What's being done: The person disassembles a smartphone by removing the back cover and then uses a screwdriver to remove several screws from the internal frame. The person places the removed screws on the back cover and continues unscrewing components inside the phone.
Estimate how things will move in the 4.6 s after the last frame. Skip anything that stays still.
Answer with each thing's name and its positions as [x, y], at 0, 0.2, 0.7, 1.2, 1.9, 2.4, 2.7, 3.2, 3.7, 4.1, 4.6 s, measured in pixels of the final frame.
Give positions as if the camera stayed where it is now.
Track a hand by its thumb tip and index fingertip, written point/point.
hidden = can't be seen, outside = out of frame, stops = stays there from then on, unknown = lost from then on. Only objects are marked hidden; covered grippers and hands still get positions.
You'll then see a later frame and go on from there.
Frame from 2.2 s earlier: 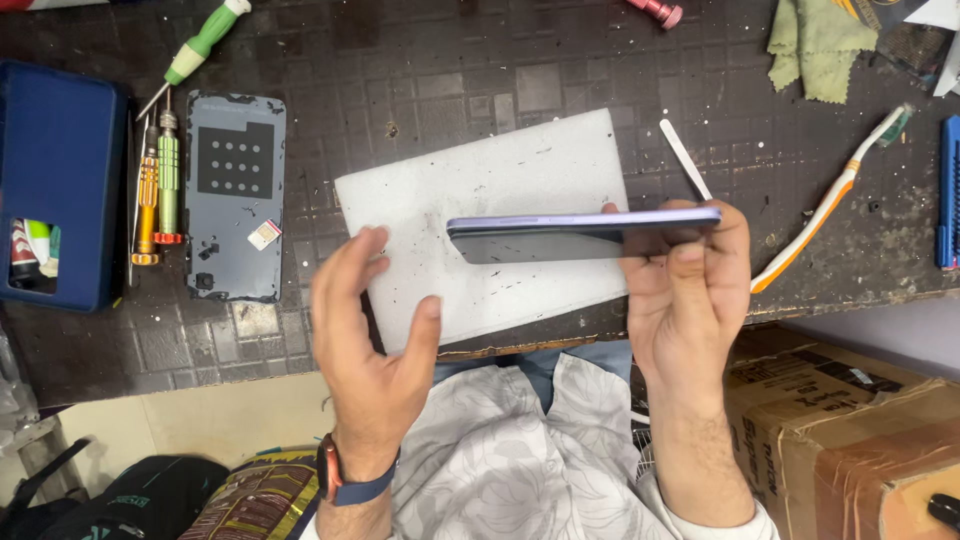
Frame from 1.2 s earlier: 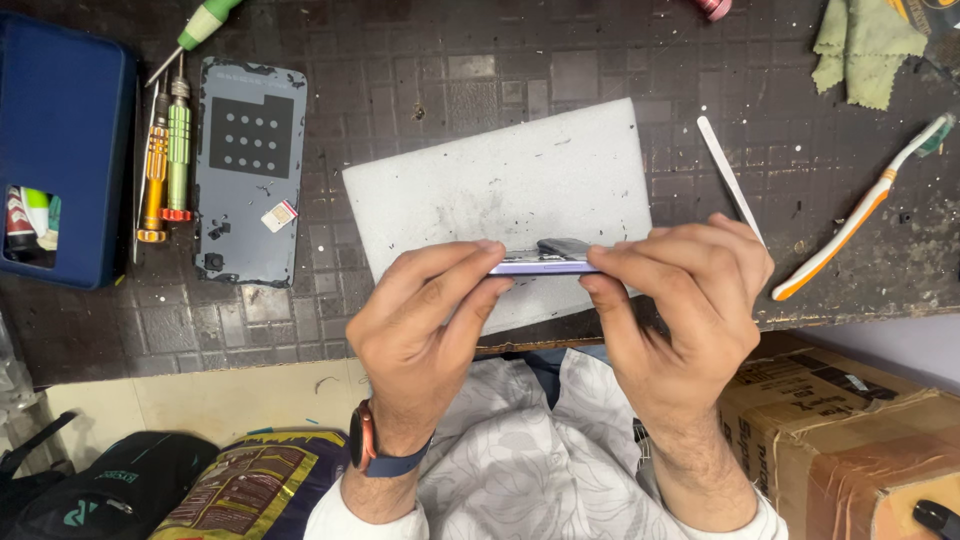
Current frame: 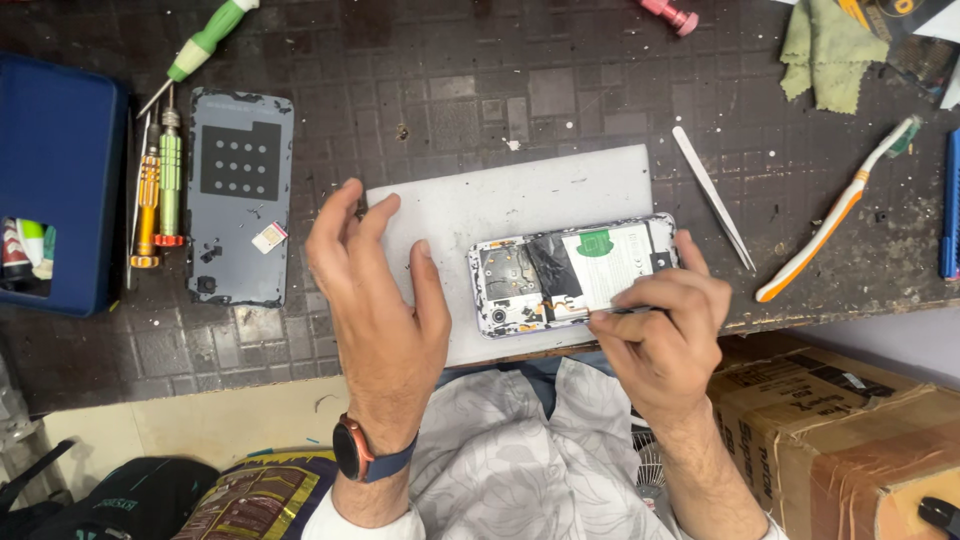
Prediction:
opened purple smartphone: [574, 274] [573, 273] [568, 271] [565, 269] [560, 281] [552, 281] [557, 279] [553, 272] stops
gray phone back cover: [240, 198] [240, 198] [240, 198] [240, 198] [240, 198] [240, 198] [240, 198] [226, 198] [224, 205] [254, 163] [339, 106]
left hand: [418, 249]/[391, 203] [460, 276]/[421, 230] [536, 357]/[521, 306] [541, 374]/[516, 302] [483, 430]/[507, 275] [491, 361]/[485, 274] [465, 315]/[463, 280] [319, 300]/[227, 283] [331, 281]/[199, 272] [337, 266]/[247, 238] [338, 224]/[306, 183]
right hand: [584, 307]/[609, 328] [577, 317]/[600, 318] [572, 324]/[597, 307] [574, 322]/[613, 296] [603, 315]/[637, 282] [605, 312]/[641, 282] [607, 313]/[638, 285] [605, 310]/[630, 287] [600, 313]/[618, 291] stops

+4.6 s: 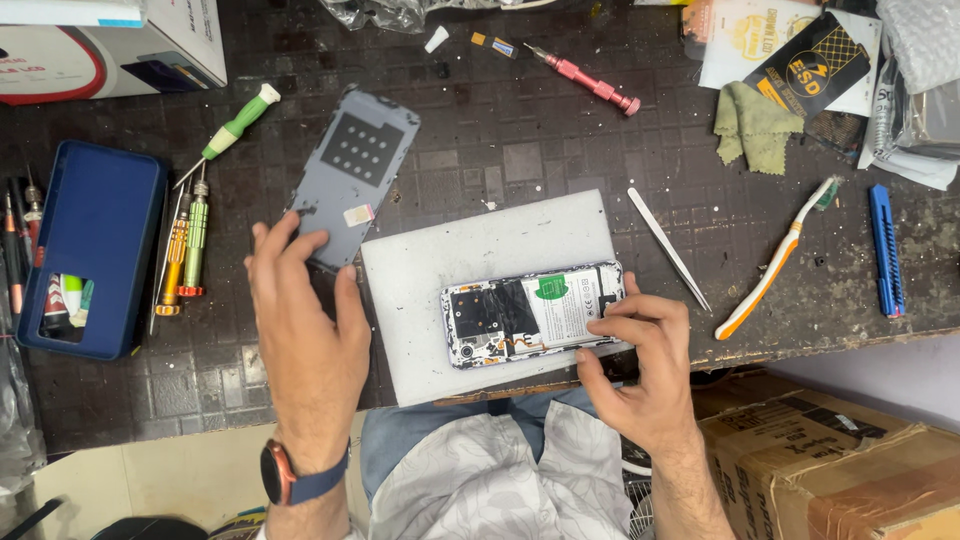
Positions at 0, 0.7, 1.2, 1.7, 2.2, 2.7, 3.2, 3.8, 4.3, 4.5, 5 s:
gray phone back cover: [353, 177] [467, 176] [462, 175] [483, 214] stops
pink metal precision screwdriver: [586, 81] [586, 81] [586, 81] [586, 81] [586, 81] [586, 81] [586, 81] [664, 94] [669, 86] [664, 69] [609, 115]
left hand: [347, 273]/[322, 238] [379, 255]/[411, 182] [400, 281]/[396, 216] [396, 296]/[406, 231] [417, 301]/[431, 248] [517, 379]/[482, 274] [512, 370]/[483, 277] [512, 380]/[475, 301] [485, 349]/[471, 355] [442, 163]/[428, 168] [472, 153]/[483, 143]
right hand: [584, 350]/[596, 327] [585, 348]/[594, 328] [584, 356]/[593, 330] [593, 359]/[604, 322] [586, 344]/[616, 314] [605, 341]/[619, 290] [612, 131]/[623, 98] [644, 87]/[657, 71] [662, 80]/[690, 39] [664, 69]/[704, 11] [623, 99]/[641, 98]

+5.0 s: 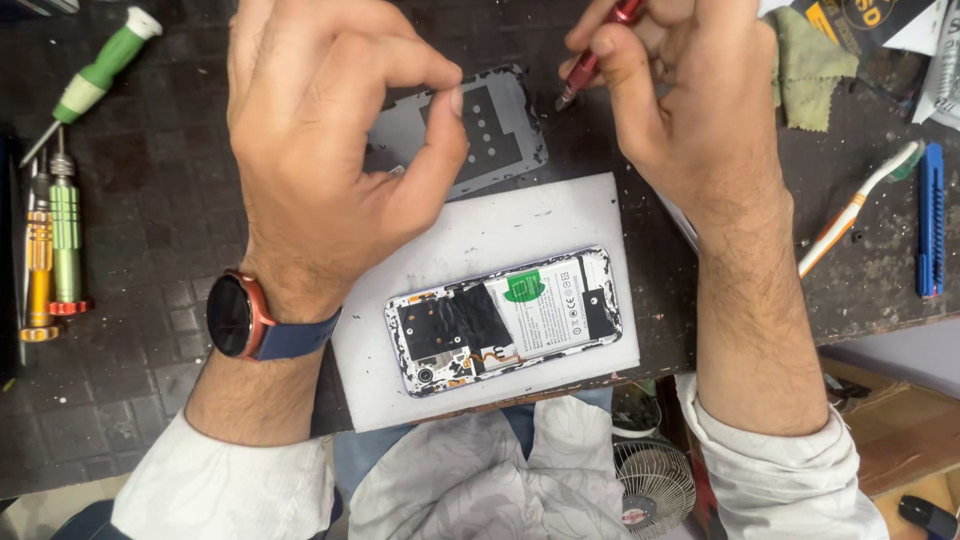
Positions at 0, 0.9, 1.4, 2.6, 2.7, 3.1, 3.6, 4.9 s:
pink metal precision screwdriver: [600, 45] [722, 93] [746, 257] [714, 265] [719, 263] [723, 263] [724, 275] [722, 295]
left hand: [411, 109]/[422, 94] [551, 255]/[521, 233] [583, 283]/[560, 253] [585, 286]/[556, 260] [583, 285]/[556, 258] [581, 284]/[555, 258] [580, 284]/[553, 258] [585, 363]/[566, 265]
right hand: [615, 23]/[641, 19] [804, 110]/[768, 98] [732, 251]/[831, 212] [690, 275]/[787, 227] [694, 276]/[784, 232] [695, 281]/[787, 234] [698, 293]/[799, 250] [664, 314]/[805, 292]

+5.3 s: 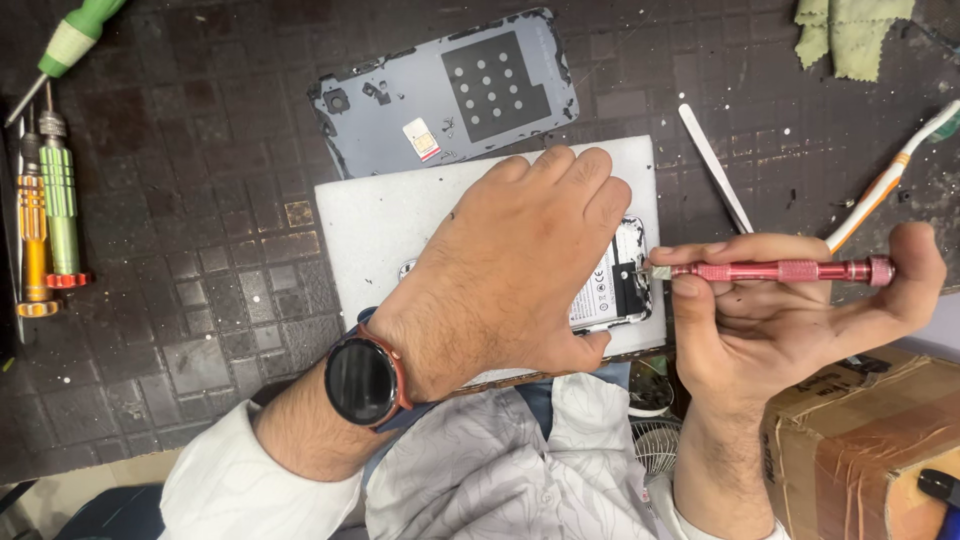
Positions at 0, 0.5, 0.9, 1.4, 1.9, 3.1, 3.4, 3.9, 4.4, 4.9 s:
opened purple smartphone: [528, 289] [518, 298] [513, 294] [513, 292] [510, 294] [510, 298] [509, 295] [515, 292] [523, 297] [527, 307]
pink metal precision screwdriver: [773, 272] [785, 306] [754, 333] [741, 330] [728, 328] [709, 293] [722, 301] [714, 286] [705, 299] [711, 292]
left hand: [594, 334]/[584, 220] [583, 347]/[590, 234] [580, 366]/[589, 235] [577, 352]/[601, 234] [578, 354]/[602, 234] [577, 357]/[600, 226] [576, 350]/[598, 231] [577, 349]/[605, 224] [584, 353]/[613, 231] [583, 359]/[601, 242]
right hand: [689, 279]/[878, 271] [706, 288]/[928, 336] [670, 301]/[878, 356] [660, 301]/[850, 343] [638, 291]/[800, 322] [682, 313]/[752, 301] [668, 311]/[739, 292] [684, 310]/[739, 275] [685, 319]/[729, 286] [691, 319]/[740, 284]

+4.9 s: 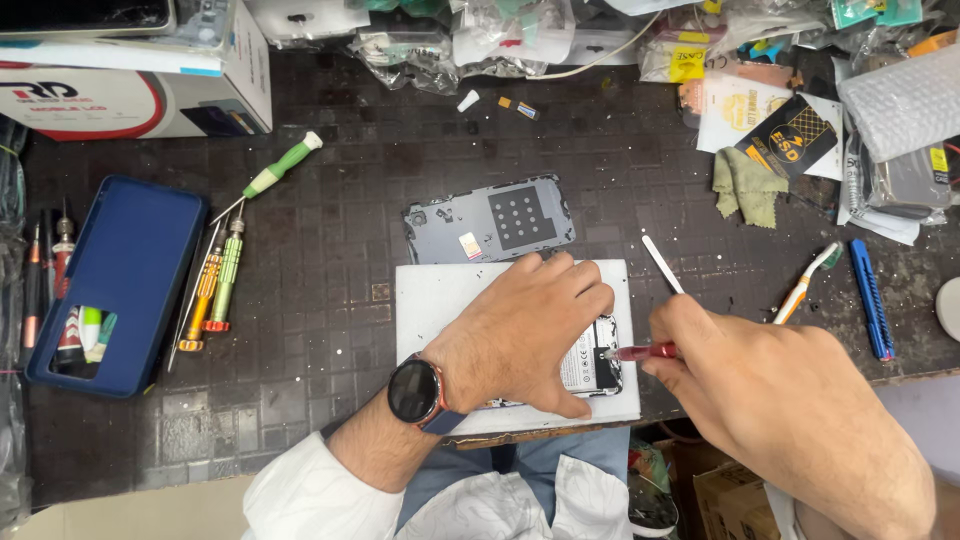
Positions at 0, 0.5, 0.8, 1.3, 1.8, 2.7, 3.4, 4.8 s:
opened purple smartphone: [533, 359] [533, 366] [529, 364] [524, 359] [520, 359] [520, 343] [520, 359] [520, 359]
pink metal precision screwdriver: [663, 351] [659, 358] [665, 358] [600, 251] [508, 227] [500, 207] [546, 193] [590, 178]
left hand: [579, 415]/[584, 320] [578, 419]/[586, 326] [573, 413]/[587, 319] [576, 418]/[594, 301] [575, 417]/[589, 312] [571, 411]/[580, 300] [520, 187]/[495, 203] [519, 206]/[526, 200]
right hand: [651, 370]/[683, 346] [647, 379]/[668, 347] [635, 365]/[693, 359] [574, 262]/[567, 239] [493, 248]/[486, 225] [487, 208]/[494, 195] [528, 204]/[531, 191] [533, 197]/[540, 179]

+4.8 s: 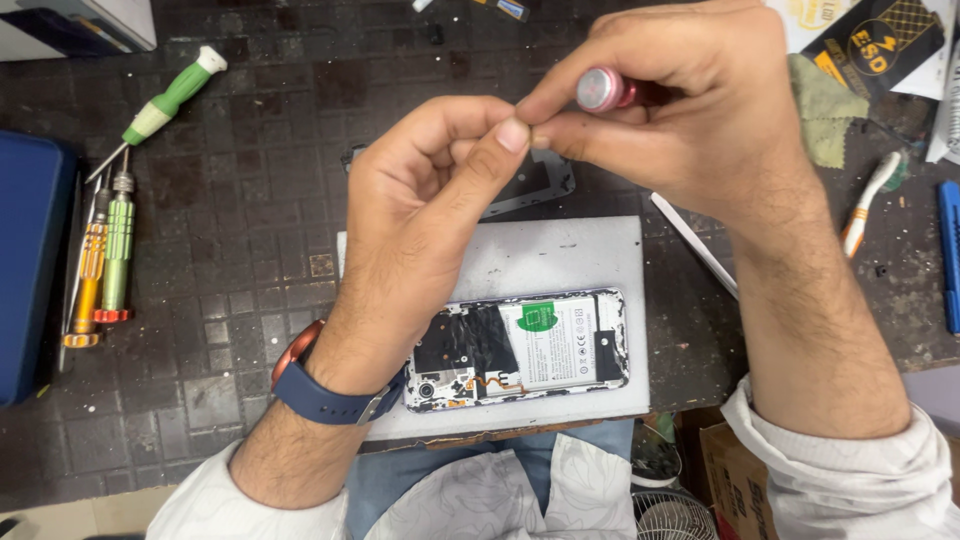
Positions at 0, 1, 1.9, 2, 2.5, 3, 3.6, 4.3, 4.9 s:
pink metal precision screwdriver: [622, 91] [615, 103] [629, 111] [623, 113] [617, 112] [616, 120] [592, 138] [598, 135] [633, 112]
tiny screw: hidden [520, 132] [519, 138] [519, 138] [518, 141] [523, 153] [513, 139] [522, 133] hidden
left hand: [512, 137]/[524, 126] [507, 135]/[530, 137] [513, 142]/[524, 146] [512, 146]/[520, 149] [514, 152]/[512, 159] [522, 160]/[517, 164] [519, 144]/[503, 146] [506, 145]/[485, 153] [466, 139]/[453, 150]
right hand: [534, 121]/[545, 94] [531, 123]/[537, 105] [544, 136]/[561, 123] [541, 136]/[554, 123] [531, 133]/[532, 114] [543, 141]/[553, 130] [546, 124]/[546, 126] [548, 126]/[557, 132] [595, 117]/[607, 130]

